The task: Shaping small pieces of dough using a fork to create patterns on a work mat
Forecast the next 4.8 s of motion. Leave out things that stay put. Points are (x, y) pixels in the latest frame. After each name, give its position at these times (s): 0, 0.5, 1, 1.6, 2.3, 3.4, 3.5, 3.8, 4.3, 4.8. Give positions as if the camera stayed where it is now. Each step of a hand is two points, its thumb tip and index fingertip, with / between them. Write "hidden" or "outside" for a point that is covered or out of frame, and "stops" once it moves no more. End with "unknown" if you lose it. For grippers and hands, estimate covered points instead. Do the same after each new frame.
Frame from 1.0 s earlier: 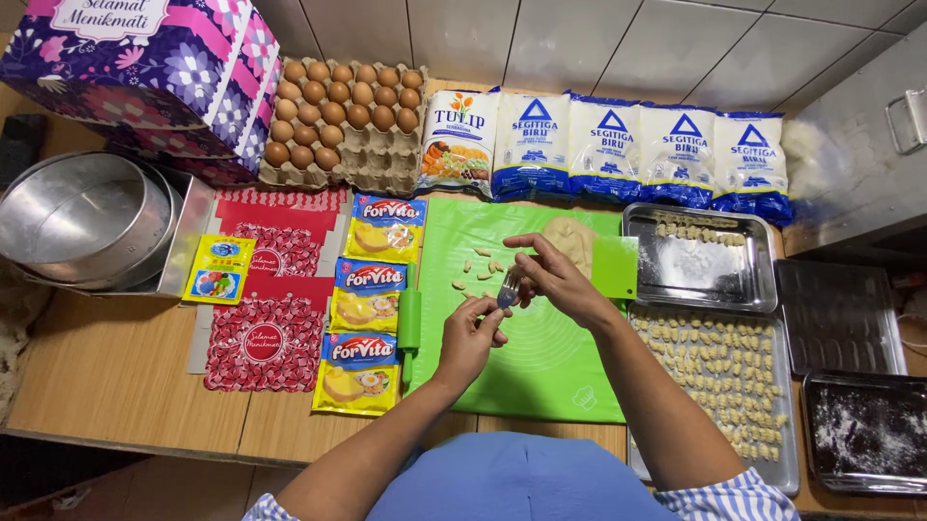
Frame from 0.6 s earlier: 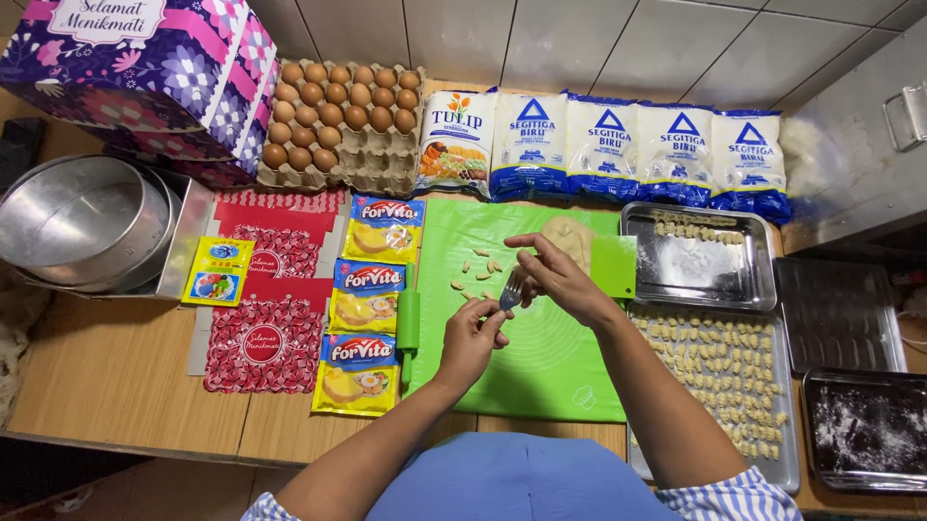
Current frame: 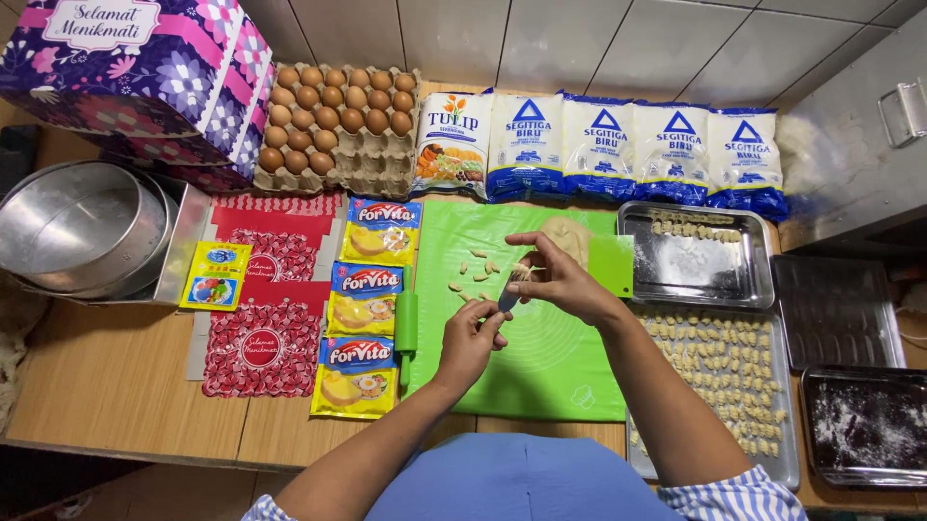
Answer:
metal fork: (508, 298) (512, 302) (517, 305) (517, 301) (564, 281) (629, 243) (627, 244) (622, 244) stops
small dough piece: (521, 269) (524, 270) (528, 274) (542, 261) (597, 259) (642, 233) (641, 234) (644, 237) (648, 232) (646, 230)
left hand: (500, 313)/(510, 314) (503, 316)/(513, 317) (507, 319)/(517, 320) (507, 316)/(518, 317) (553, 293)/(562, 296) (626, 253)/(632, 260) (621, 253)/(629, 260) (615, 253)/(623, 259) (613, 254)/(621, 260) (610, 257)/(615, 259)
right hand: (511, 290)/(506, 239) (520, 279)/(514, 238) (522, 275)/(517, 241) (542, 271)/(539, 237) (604, 263)/(599, 250) (647, 236)/(647, 228) stops

